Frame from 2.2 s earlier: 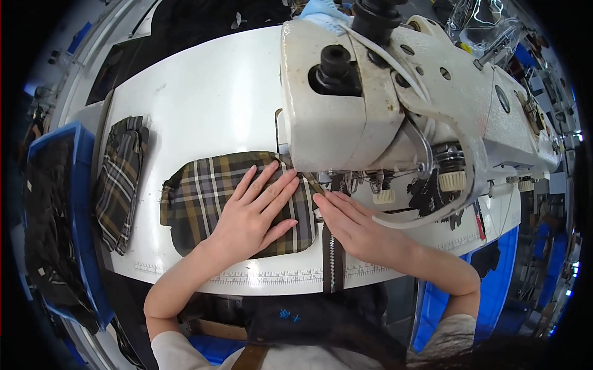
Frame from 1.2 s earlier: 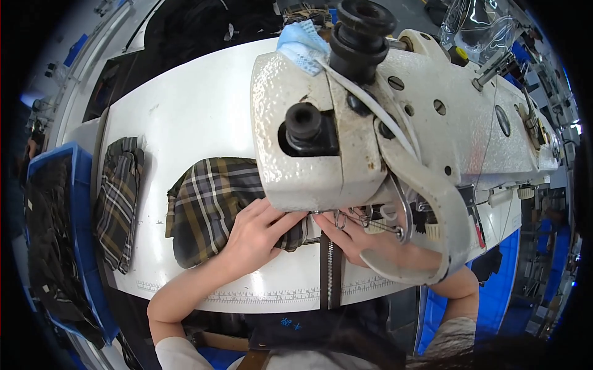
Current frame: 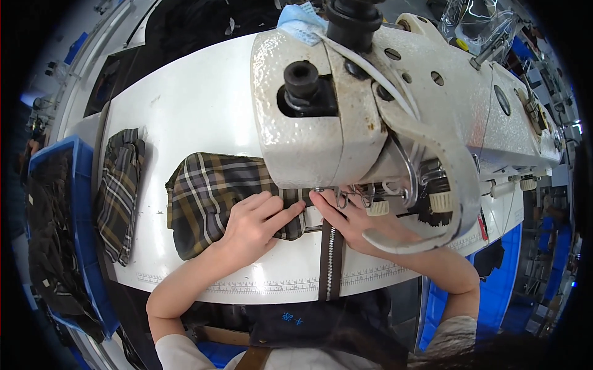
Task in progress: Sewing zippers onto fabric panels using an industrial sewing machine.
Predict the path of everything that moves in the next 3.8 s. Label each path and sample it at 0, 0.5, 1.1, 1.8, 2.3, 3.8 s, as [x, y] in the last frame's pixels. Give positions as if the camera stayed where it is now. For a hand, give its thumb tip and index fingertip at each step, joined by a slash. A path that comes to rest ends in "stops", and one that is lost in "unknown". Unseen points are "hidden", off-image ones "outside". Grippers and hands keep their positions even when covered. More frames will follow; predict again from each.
plaid fabric panel: [235, 196] [223, 173] [220, 179] [227, 177] [226, 178] [218, 178]
dark metal-toothed zipper: [332, 246] [313, 244] [306, 244] [309, 244] [312, 244] [306, 246]
left hand: [271, 230]/[298, 206] [272, 189]/[285, 167] [266, 194]/[280, 181] [278, 204]/[288, 187] [279, 205]/[287, 190] [277, 195]/[279, 182]
right hand: [342, 219]/[321, 198] [324, 232]/[299, 216] [321, 231]/[301, 212] [326, 223]/[313, 213] [329, 217]/[315, 206] [319, 223]/[305, 209]

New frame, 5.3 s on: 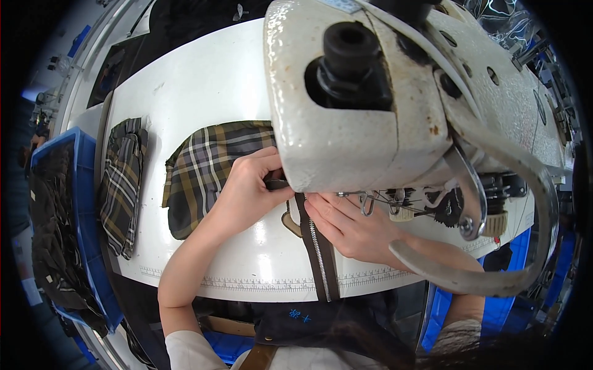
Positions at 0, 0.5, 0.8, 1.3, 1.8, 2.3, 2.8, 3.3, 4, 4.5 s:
left hand: [287, 189]/[298, 164] [289, 190]/[297, 166] [287, 190]/[298, 163] [286, 189]/[297, 163] [288, 191]/[295, 169] [286, 196]/[295, 172] [281, 212]/[291, 196] [283, 212]/[293, 195] [280, 210]/[294, 194] [274, 216]/[289, 195]
right hand: [329, 221]/[313, 205] [327, 220]/[314, 204] [325, 221]/[313, 204] [328, 221]/[313, 205] [330, 222]/[315, 206] [330, 223]/[315, 207] [330, 224]/[318, 210] [329, 224]/[323, 212] [329, 228]/[322, 212] [324, 213]/[316, 203]

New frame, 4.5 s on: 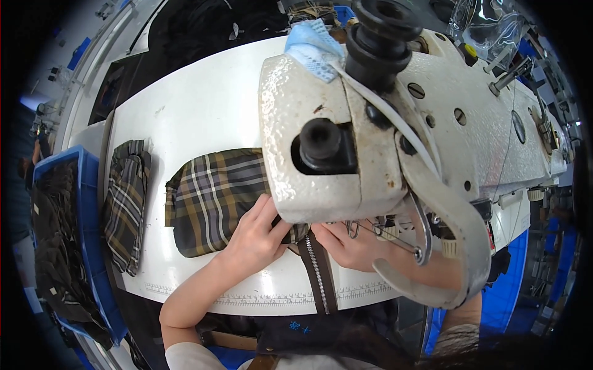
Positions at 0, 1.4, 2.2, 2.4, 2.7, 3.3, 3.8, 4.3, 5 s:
plaid fabric panel: [233, 198] [218, 183] [202, 200] [201, 200] [203, 198] [205, 194] [211, 191] [205, 193] [204, 230]
dark metal-toothed zipper: [314, 261] [329, 259] [331, 261] [330, 261] [333, 261] [328, 259] [333, 257] [330, 257] [326, 255]
left hand: [277, 234]/[291, 215] [300, 217]/[309, 199] [295, 217]/[310, 204] [294, 216]/[309, 204] [293, 215]/[308, 203] [295, 216]/[307, 204] [294, 222]/[304, 212] [274, 237]/[291, 219] [292, 212]/[288, 200]
right hand: [325, 231]/[317, 222] [340, 209]/[323, 204] [348, 227]/[348, 229] [349, 224]/[346, 224] [338, 226]/[334, 228] [334, 224]/[328, 217] [327, 243]/[325, 222] [339, 234]/[330, 215] [345, 246]/[352, 243]

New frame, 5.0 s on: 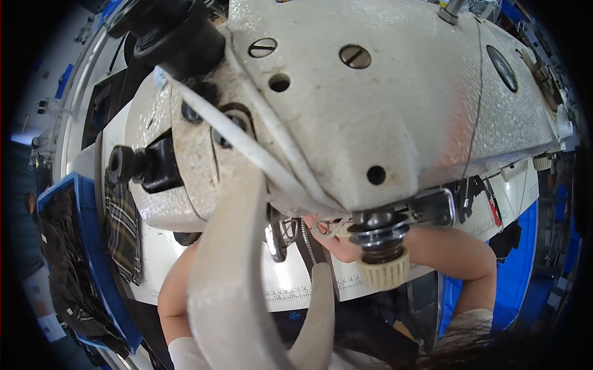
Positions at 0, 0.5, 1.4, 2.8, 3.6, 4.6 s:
plaid fabric panel: [185, 238] [174, 232] [181, 237] [215, 239] [249, 242] [213, 244]
dark metal-toothed zipper: [309, 247] hidden hidden [308, 242] [324, 285] [312, 267]
left hand: [267, 208]/[262, 197] [264, 202]/[268, 194] [271, 209]/[276, 194] [303, 223]/[284, 212] [282, 294]/[281, 270] [275, 266]/[297, 229]
right hand: [328, 235]/[334, 231] [327, 234]/[334, 234] [324, 234]/[314, 221] [326, 222]/[330, 218] [328, 244]/[313, 229] [329, 260]/[322, 244]

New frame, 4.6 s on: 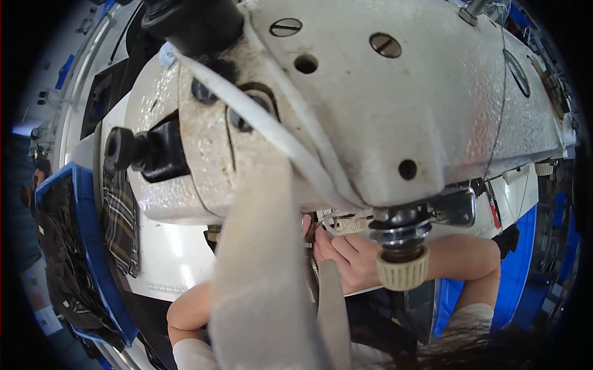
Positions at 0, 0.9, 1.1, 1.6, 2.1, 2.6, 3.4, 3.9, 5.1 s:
plaid fabric panel: [213, 236] [222, 232] [242, 240] [298, 258] [302, 259] hidden hidden hidden [237, 241]
dark metal-toothed zipper: [313, 262] [315, 248] [314, 245] [312, 261] [312, 264] [311, 253] [308, 257] [308, 261] [307, 263]
left hand: [276, 260]/[300, 223] [280, 231]/[297, 206] [286, 212]/[283, 202] [279, 250]/[302, 228] [286, 251]/[304, 230] [277, 240]/[292, 217] [283, 240]/[299, 221] [281, 245]/[297, 226] [286, 242]/[308, 225]
right hand: [331, 255]/[325, 239] [333, 232]/[342, 230] [330, 225]/[335, 222] [335, 256]/[323, 240] [329, 258]/[326, 240] [333, 240]/[337, 237] [331, 251]/[322, 234] stops

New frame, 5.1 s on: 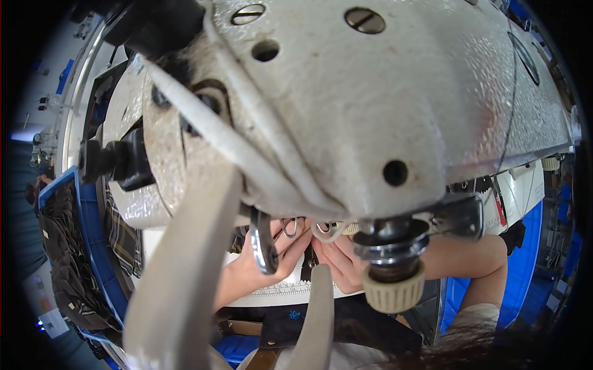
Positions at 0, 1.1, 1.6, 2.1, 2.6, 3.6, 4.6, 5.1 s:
plaid fabric panel: [237, 240] [261, 210] hidden hidden hidden [186, 228] [221, 197] [226, 191]
dark metal-toothed zipper: [309, 262] [301, 221] hidden hidden hidden hidden [231, 231] [239, 222]
left hand: [288, 241]/[309, 224] [260, 209]/[268, 195] [278, 193]/[284, 177] [271, 192]/[284, 182] [273, 194]/[283, 181] [306, 201]/[314, 184] [295, 208]/[294, 195] [298, 201]/[299, 175]
right hand: [333, 251]/[323, 232] [339, 222]/[334, 213] [346, 231]/[354, 225] [337, 232]/[343, 227] [338, 229]/[346, 226] [336, 232]/[341, 227] [337, 199]/[322, 192] [333, 193]/[323, 187]

